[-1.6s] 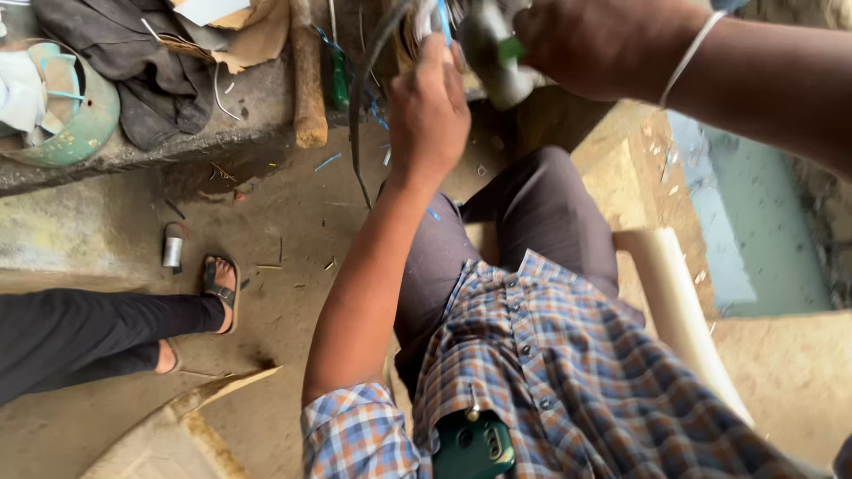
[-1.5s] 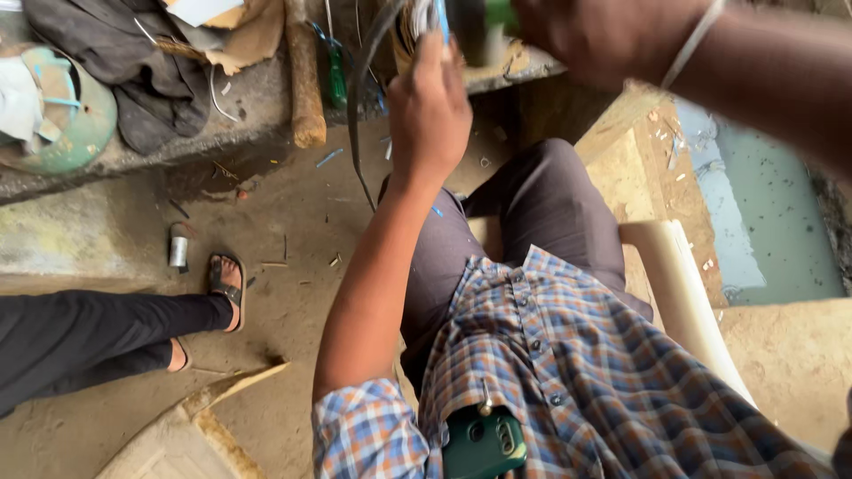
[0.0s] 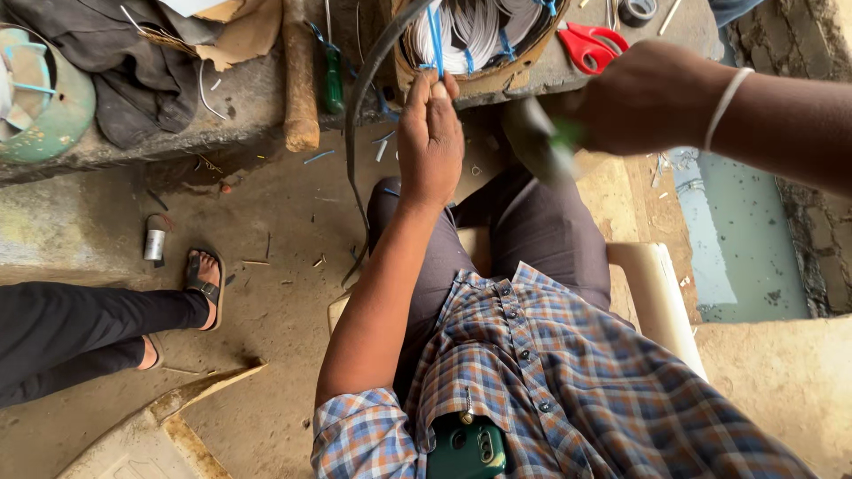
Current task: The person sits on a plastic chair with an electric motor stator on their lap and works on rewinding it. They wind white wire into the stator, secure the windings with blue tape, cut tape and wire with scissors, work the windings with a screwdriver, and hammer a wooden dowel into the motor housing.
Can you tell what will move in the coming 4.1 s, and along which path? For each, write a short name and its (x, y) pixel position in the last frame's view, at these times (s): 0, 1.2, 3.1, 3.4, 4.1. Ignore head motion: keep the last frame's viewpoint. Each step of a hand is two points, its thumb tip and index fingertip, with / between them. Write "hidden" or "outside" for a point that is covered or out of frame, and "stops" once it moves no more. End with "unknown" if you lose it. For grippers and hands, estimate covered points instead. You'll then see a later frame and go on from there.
mallet with green handle: (551, 137) (446, 144) hidden outside outside
long blue tape strip: (437, 47) (400, 41) (431, 27) (447, 26) (491, 113)
black power cable: (351, 113) (384, 26) (339, 88) stops
left hand: (441, 85)/(456, 89) (371, 83)/(374, 76) (460, 52)/(463, 35) (476, 44)/(484, 47) (464, 61)/(466, 59)
right hand: (571, 132)/(568, 113) (451, 161)/(479, 137) unknown

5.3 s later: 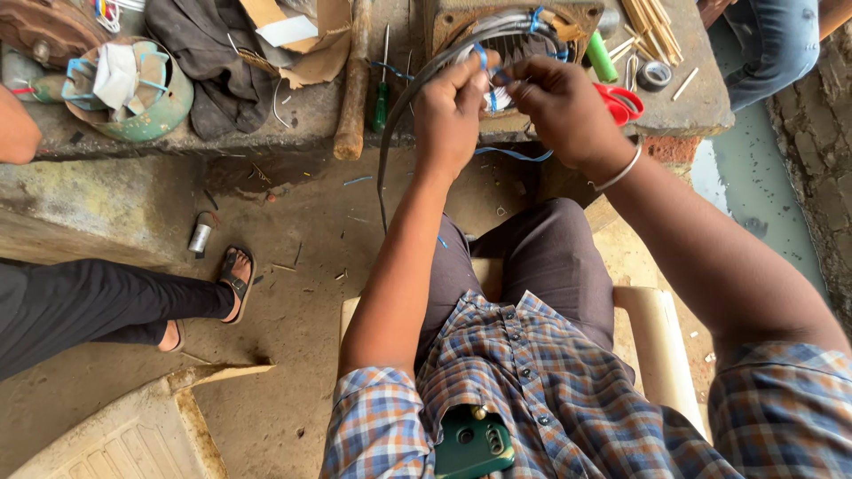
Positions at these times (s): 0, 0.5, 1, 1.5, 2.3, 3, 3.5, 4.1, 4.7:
long blue tape strip: (513, 152) (486, 62) (492, 104) (472, 64) (485, 53) (478, 53) (476, 59) (484, 92) (471, 55)
black power cable: (387, 133) (387, 133) (387, 133) (387, 133) (387, 133) (387, 133) (387, 133) (388, 74) (396, 75)
left hand: (481, 80)/(489, 63) (487, 79)/(489, 69) (485, 65)/(486, 40) (470, 92)/(466, 86) (489, 67)/(480, 53) (492, 58)/(471, 45) (468, 77)/(474, 55) (470, 109)/(465, 100) (433, 80)/(445, 91)
right hand: (513, 75)/(505, 80) (504, 87)/(511, 85) (503, 82)/(503, 68) (491, 79)/(486, 64) (498, 60)/(502, 60) (486, 62)/(487, 55) (488, 80)/(492, 68) (457, 18)/(466, 3) (485, 57)/(499, 38)

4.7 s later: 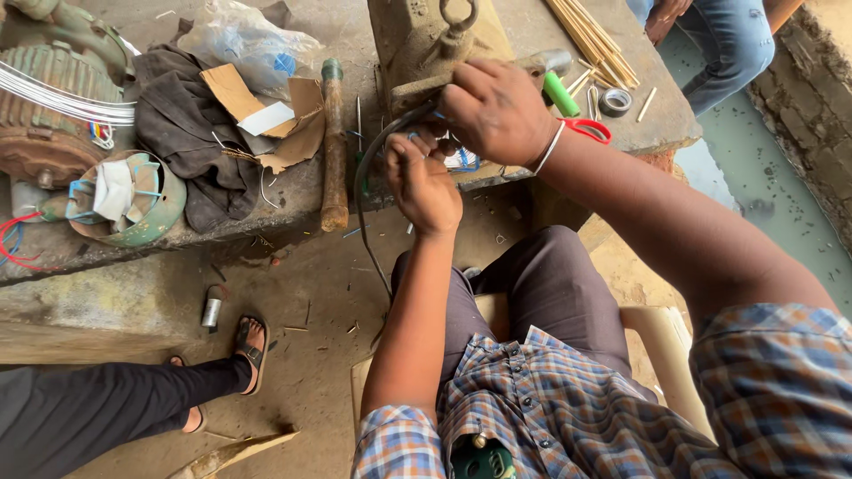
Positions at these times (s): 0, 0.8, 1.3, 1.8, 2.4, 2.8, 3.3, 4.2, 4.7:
long blue tape strip: (437, 120) (432, 166) (431, 161) (433, 166) (411, 115) (424, 124) (428, 185) (429, 181) (390, 136)
black power cable: (366, 157) (374, 138) outside (306, 102) (346, 141) (341, 145) (363, 133) stops
left hand: (405, 146)/(419, 154) (377, 148)/(356, 125) outside (399, 156)/(408, 127) (418, 134)/(430, 137) (442, 164)/(450, 150) (419, 173)/(429, 166) (434, 161)/(421, 128) (354, 162)/(354, 151)
right hand: (450, 120)/(459, 103) (425, 116)/(451, 97) (426, 115)/(450, 91) (424, 108)/(456, 81) (437, 118)/(451, 104) (441, 126)/(456, 115) (436, 154)/(427, 155) (426, 150)/(416, 156) (438, 138)/(449, 140)

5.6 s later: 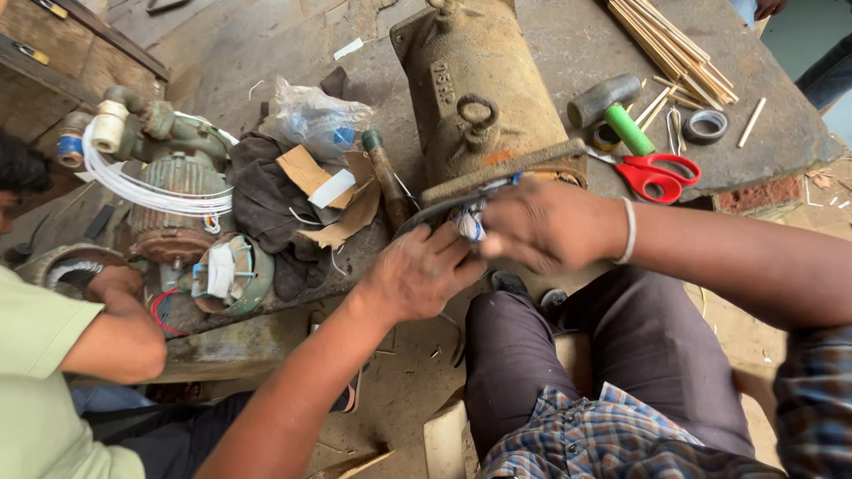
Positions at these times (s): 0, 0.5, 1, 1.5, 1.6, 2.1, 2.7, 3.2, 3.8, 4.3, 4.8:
red-handled scissors: (648, 173) (648, 173) (639, 167) (702, 245) (670, 270) (546, 245) (517, 249) (557, 297) (689, 195) (680, 177) (680, 177)
long blue tape strip: (477, 224) (510, 252) (540, 273) (526, 305) (521, 306) (527, 298) (517, 309) (513, 329) (470, 317) (464, 311) (464, 311)
left hand: (460, 272)/(470, 264) (478, 245)/(461, 243) (497, 210)/(456, 208) (455, 216)/(440, 213) (453, 215)/(445, 212) (444, 228)/(442, 225) (443, 230)/(444, 225) (430, 268)/(431, 263) (397, 356)/(395, 351) (410, 354)/(386, 343) (419, 247)/(411, 228)
right hand: (493, 256)/(507, 240) (492, 339)/(504, 326) (665, 174)/(662, 156) (742, 256)/(698, 233) (703, 278)/(660, 263) (580, 259)/(550, 262) (544, 262)/(515, 264) (584, 302)/(569, 305) (702, 202)/(712, 189) (658, 232)/(658, 220) (626, 308)/(624, 297)

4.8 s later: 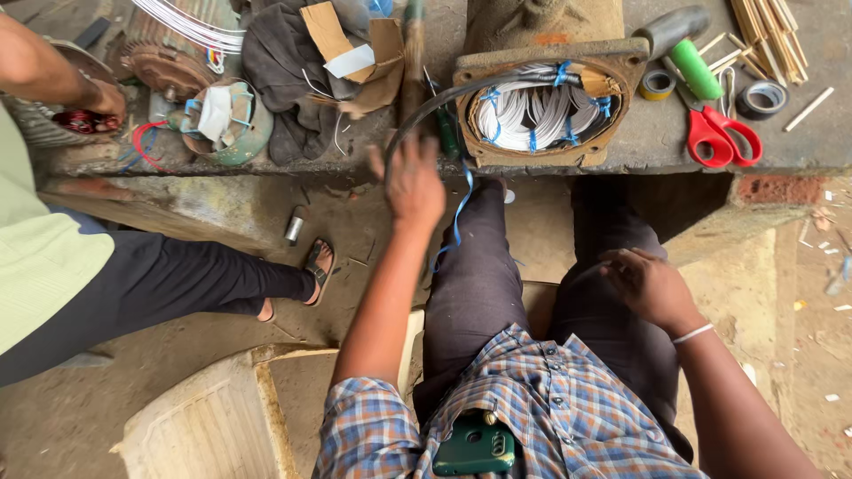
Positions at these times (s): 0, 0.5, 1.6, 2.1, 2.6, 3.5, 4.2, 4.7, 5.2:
green-handled screwdriver: (443, 120) (432, 109) (577, 247) (540, 238) (548, 240) (544, 221) (528, 207) (713, 249) (658, 238)
wooden dowel with green tip: (411, 80) (396, 112) stops
left hand: (426, 154)/(425, 132) (439, 135)/(428, 115) (530, 315)/(530, 295) (517, 309)/(525, 300) (519, 312)/(528, 303) (524, 315)/(532, 306) (519, 310)/(523, 306) (529, 235)/(531, 229) (568, 151)/(601, 133)
right hand: (605, 271)/(607, 261) (602, 279)/(602, 268) (576, 283)/(567, 281) (549, 272)/(554, 265) (554, 271)/(559, 265) (542, 248)/(555, 223) (537, 234)/(532, 209) (674, 251)/(680, 260) (629, 261)/(653, 231)

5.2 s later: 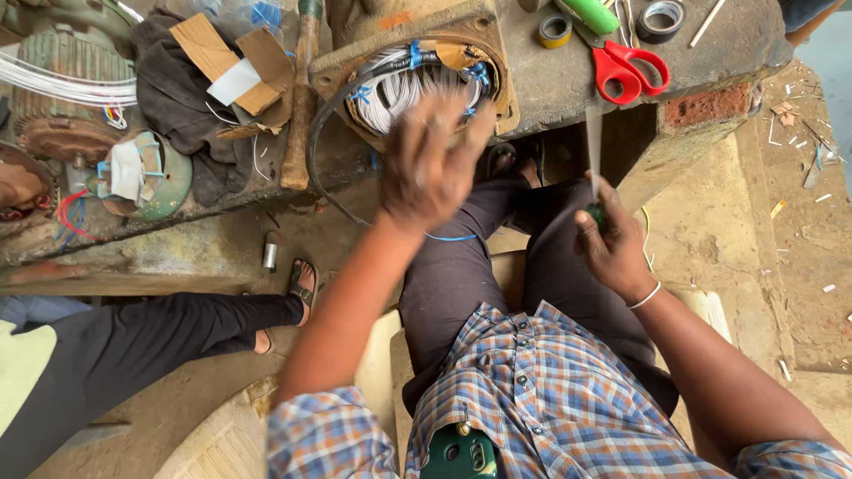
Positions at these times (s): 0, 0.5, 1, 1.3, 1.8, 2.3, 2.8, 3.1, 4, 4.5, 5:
green-handled screwdriver: (595, 184) (591, 175) (602, 159) (601, 150) (583, 158) (585, 163) (580, 157) stops
black power cable: (313, 140) (313, 140) (313, 140) (313, 140) (388, 257) (357, 223) (297, 129) (310, 86) (300, 129) stops
brown cardboard liner ring: (379, 137) (379, 137) (379, 137) (379, 137) (379, 137) (379, 137) (379, 137) (379, 137) (431, 144) stops
left hand: (470, 121)/(490, 95) (420, 153)/(422, 146) (409, 130)/(409, 126) (405, 122)/(404, 120) (323, 69)/(313, 66) (331, 78)/(323, 70) (357, 64)/(342, 53) (331, 94)/(322, 91) (359, 112)/(352, 118) (368, 130)/(366, 139) (401, 121)/(410, 136)
right hand: (577, 213)/(595, 176) (583, 210)/(582, 197) (591, 193)/(590, 185) (594, 184)/(592, 177) (580, 190)/(580, 183) (582, 191)/(580, 187) (576, 186)/(576, 182) (577, 185)/(579, 177) (577, 180)/(579, 175) (576, 177)/(578, 170) (572, 179)/(575, 170)

